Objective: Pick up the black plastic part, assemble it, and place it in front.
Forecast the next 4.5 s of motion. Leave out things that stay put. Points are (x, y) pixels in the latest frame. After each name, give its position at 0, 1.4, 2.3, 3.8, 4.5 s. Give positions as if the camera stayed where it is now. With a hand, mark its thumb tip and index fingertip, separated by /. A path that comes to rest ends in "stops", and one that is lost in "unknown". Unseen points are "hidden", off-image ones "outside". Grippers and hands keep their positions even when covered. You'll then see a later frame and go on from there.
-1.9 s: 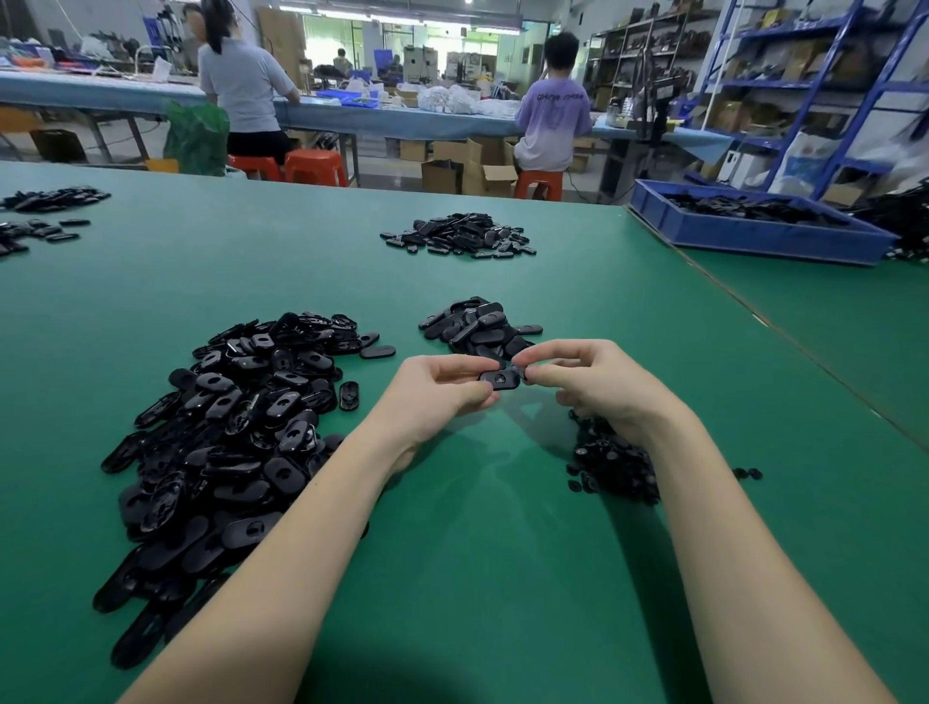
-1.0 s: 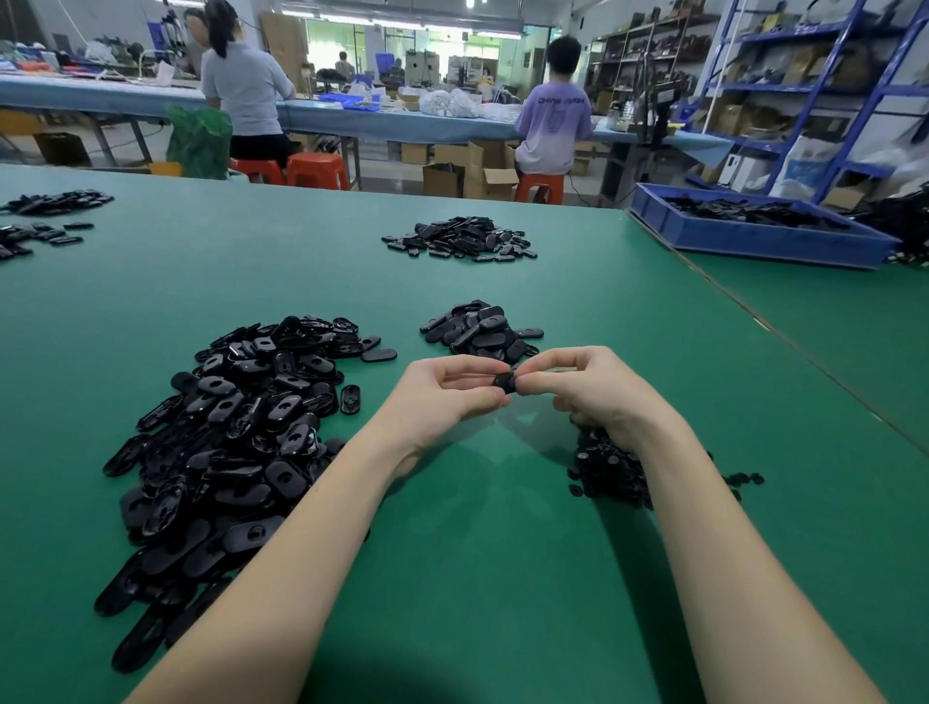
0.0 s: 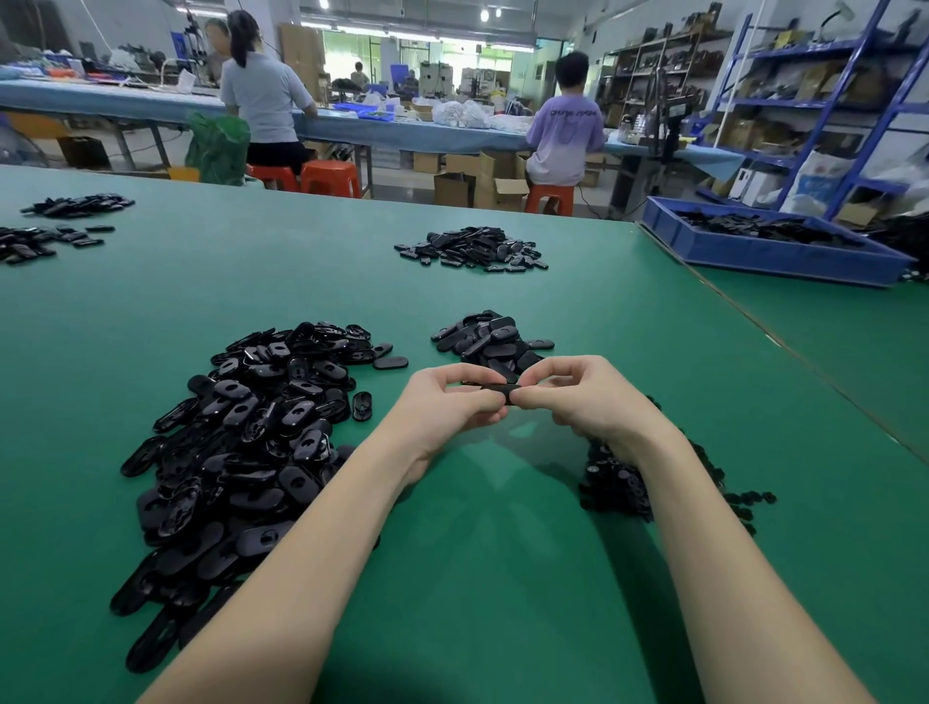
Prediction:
black oval plastic part: hidden hidden (397, 443) (524, 399) (511, 398)
left hand: (498, 404)/(501, 387) (504, 412)/(505, 399) (552, 358)/(534, 344) (514, 423)/(516, 395) (508, 416)/(502, 395)
right hand: (508, 396)/(521, 394) (510, 406)/(525, 405) (543, 398)/(546, 410) (587, 442)/(584, 439) (580, 483)/(587, 453)

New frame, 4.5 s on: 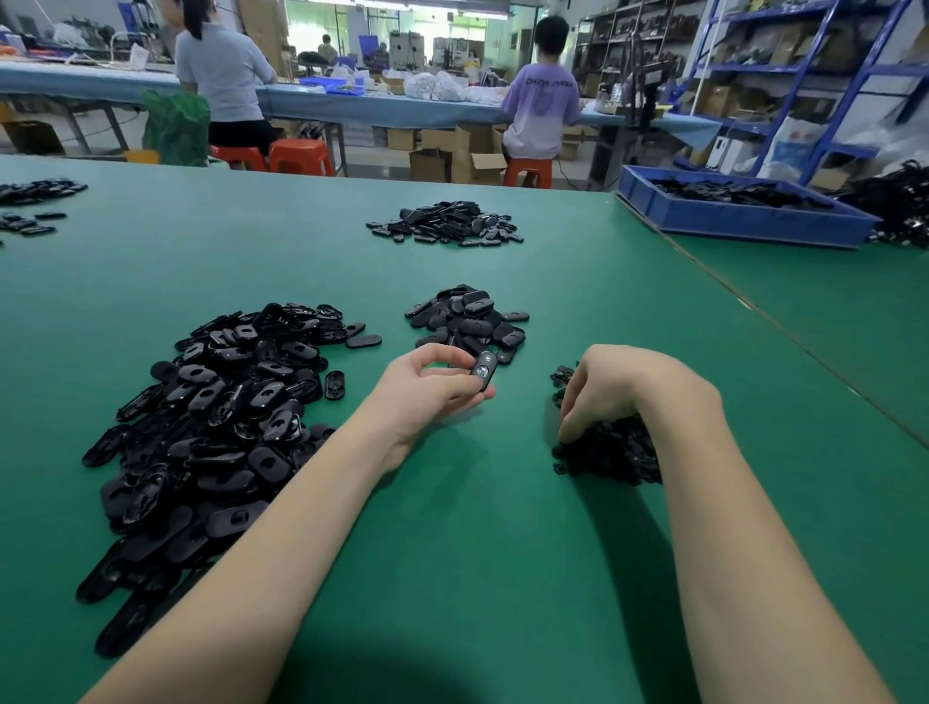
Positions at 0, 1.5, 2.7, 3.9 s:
left hand: (481, 388)/(474, 367) (469, 363)/(474, 348) (471, 369)/(473, 354) (475, 382)/(473, 371)
right hand: (553, 449)/(562, 420) (498, 361)/(501, 359) (476, 355)/(489, 347) (483, 377)/(492, 374)

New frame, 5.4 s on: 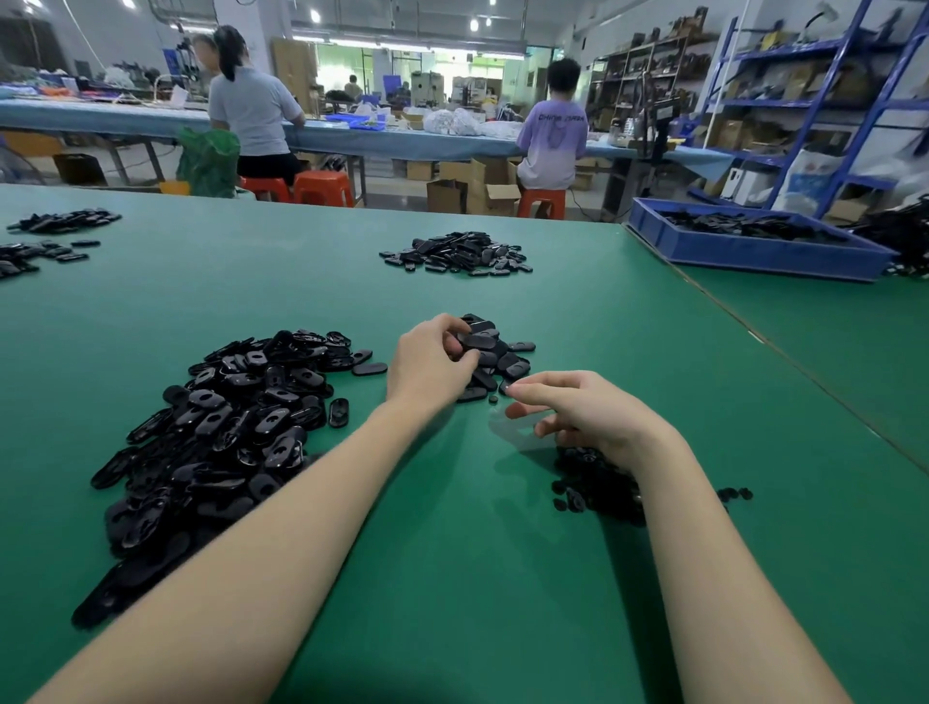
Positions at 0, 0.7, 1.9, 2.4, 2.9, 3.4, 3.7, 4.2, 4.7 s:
left hand: (474, 350)/(472, 334) (386, 421)/(384, 424) (429, 409)/(439, 388) (445, 402)/(439, 390) (439, 397)/(445, 390) (445, 394)/(453, 388) (448, 393)/(456, 390) (449, 394)/(458, 391) (455, 412)/(451, 392)
right hand: (507, 387)/(506, 392) (435, 431)/(436, 436) (513, 397)/(499, 392) (502, 414)/(493, 415) (483, 398)/(480, 398) (467, 397)/(477, 391) (466, 398)/(478, 390) (462, 401)/(481, 396) (456, 403)/(468, 406)

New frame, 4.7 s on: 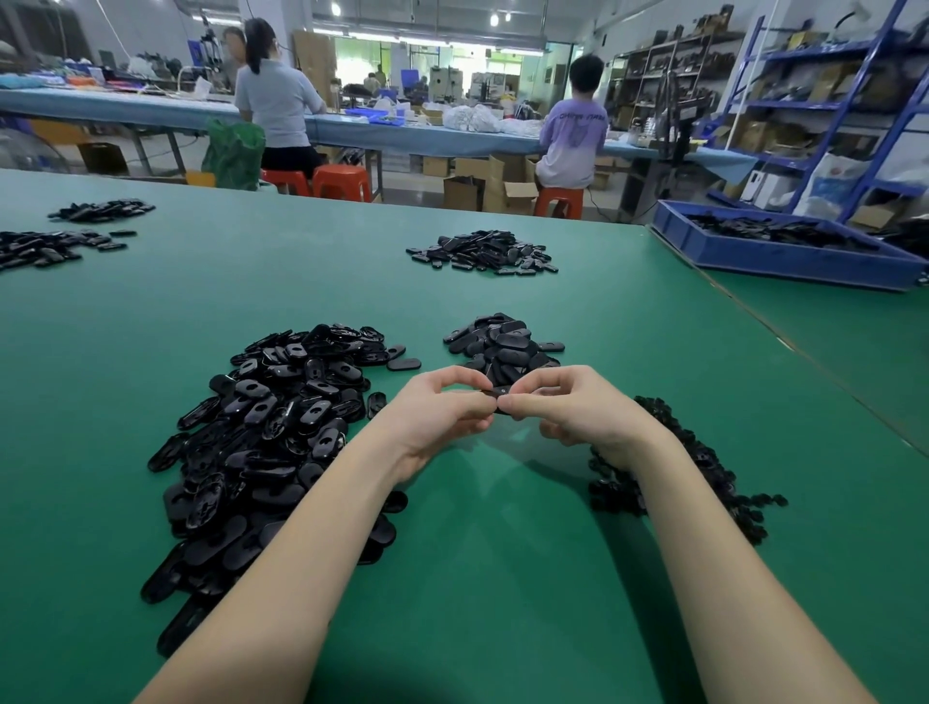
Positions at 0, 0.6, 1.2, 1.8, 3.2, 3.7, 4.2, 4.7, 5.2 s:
black oval plastic part: (376, 405) (376, 405) (376, 405) (376, 405) (376, 401) (511, 384) (531, 411) (528, 407) (514, 405)
left hand: (495, 410)/(491, 390) (492, 408)/(490, 394) (491, 411)/(492, 398) (479, 344)/(468, 345) (388, 415)/(394, 377) (505, 375)/(519, 370) (510, 424)/(541, 402) (512, 424)/(525, 398) (514, 423)/(519, 389)
right hand: (496, 401)/(507, 405) (500, 409)/(511, 412) (502, 396)/(509, 400) (504, 407)/(505, 418) (487, 411)/(504, 415) (497, 419)/(516, 428) (588, 443)/(584, 434) (586, 428)/(587, 424) (579, 423)/(572, 420)

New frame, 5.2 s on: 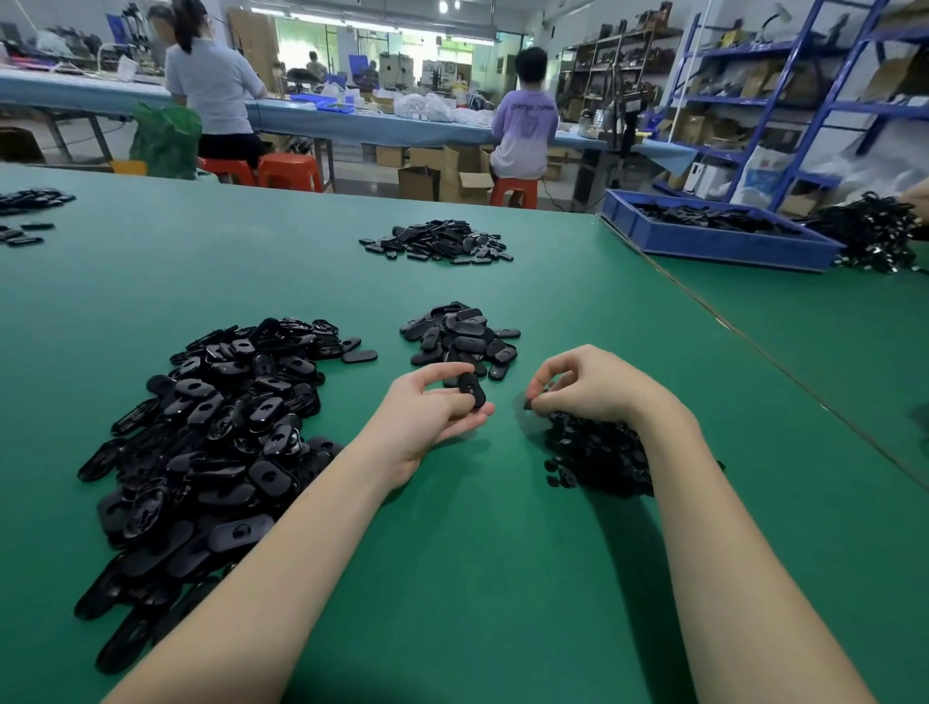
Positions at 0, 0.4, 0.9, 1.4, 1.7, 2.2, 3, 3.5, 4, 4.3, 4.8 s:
black oval plastic part: (470, 390) (473, 393) (477, 393) (471, 390) (469, 389) (464, 388) (467, 384) (468, 382) (459, 386) stops
small black round insert: (527, 405) (531, 412) (523, 405) (506, 401) (506, 401) (507, 406) (474, 379) hidden hidden hidden hidden
left hand: (471, 408)/(476, 375) (473, 405)/(475, 380) (477, 403)/(473, 381) (473, 401)/(460, 379) (474, 399)/(459, 380) (460, 398)/(452, 381) (471, 399)/(468, 379) (469, 391)/(462, 376) (458, 399)/(454, 382) stops
right hand: (535, 405)/(527, 403) (550, 401)/(534, 408) (527, 402)/(526, 400) (520, 402)/(516, 395) (511, 401)/(504, 389) (514, 404)/(511, 403) (476, 386)/(478, 383) (469, 380)/(478, 378) (467, 396)/(473, 390) stops

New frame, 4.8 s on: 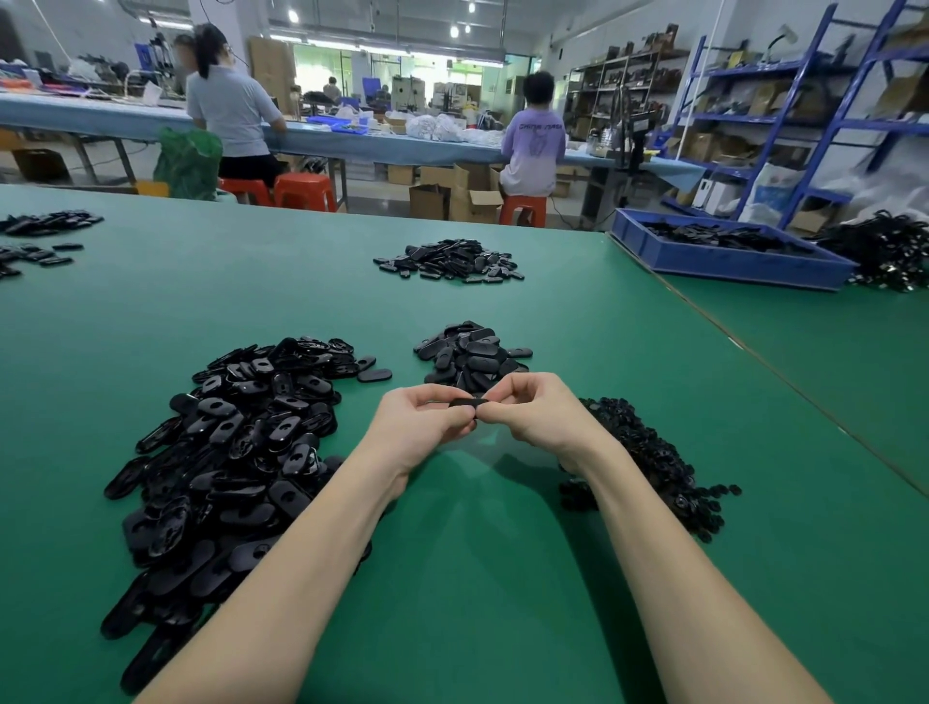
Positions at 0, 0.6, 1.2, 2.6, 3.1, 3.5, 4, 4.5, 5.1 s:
black oval plastic part: (467, 404) (455, 390) (480, 364) hidden hidden hidden hidden hidden hidden
black oval plastic part: hidden hidden hidden hidden (414, 420) (478, 417) (471, 410) stops
left hand: (471, 419)/(470, 406) (453, 404)/(457, 385) (470, 378)/(472, 356) (356, 474)/(342, 457) (416, 408)/(431, 403) (467, 413)/(459, 404) (452, 420)/(462, 402) (457, 415)/(461, 393) (461, 419)/(469, 400)
right hand: (476, 411)/(488, 408) (469, 388)/(470, 380) (518, 380)/(514, 377) (428, 415)/(438, 417) (449, 388)/(453, 401) (551, 412)/(557, 422) (548, 431)/(553, 433) (485, 405)/(485, 405) (477, 409)/(478, 408)

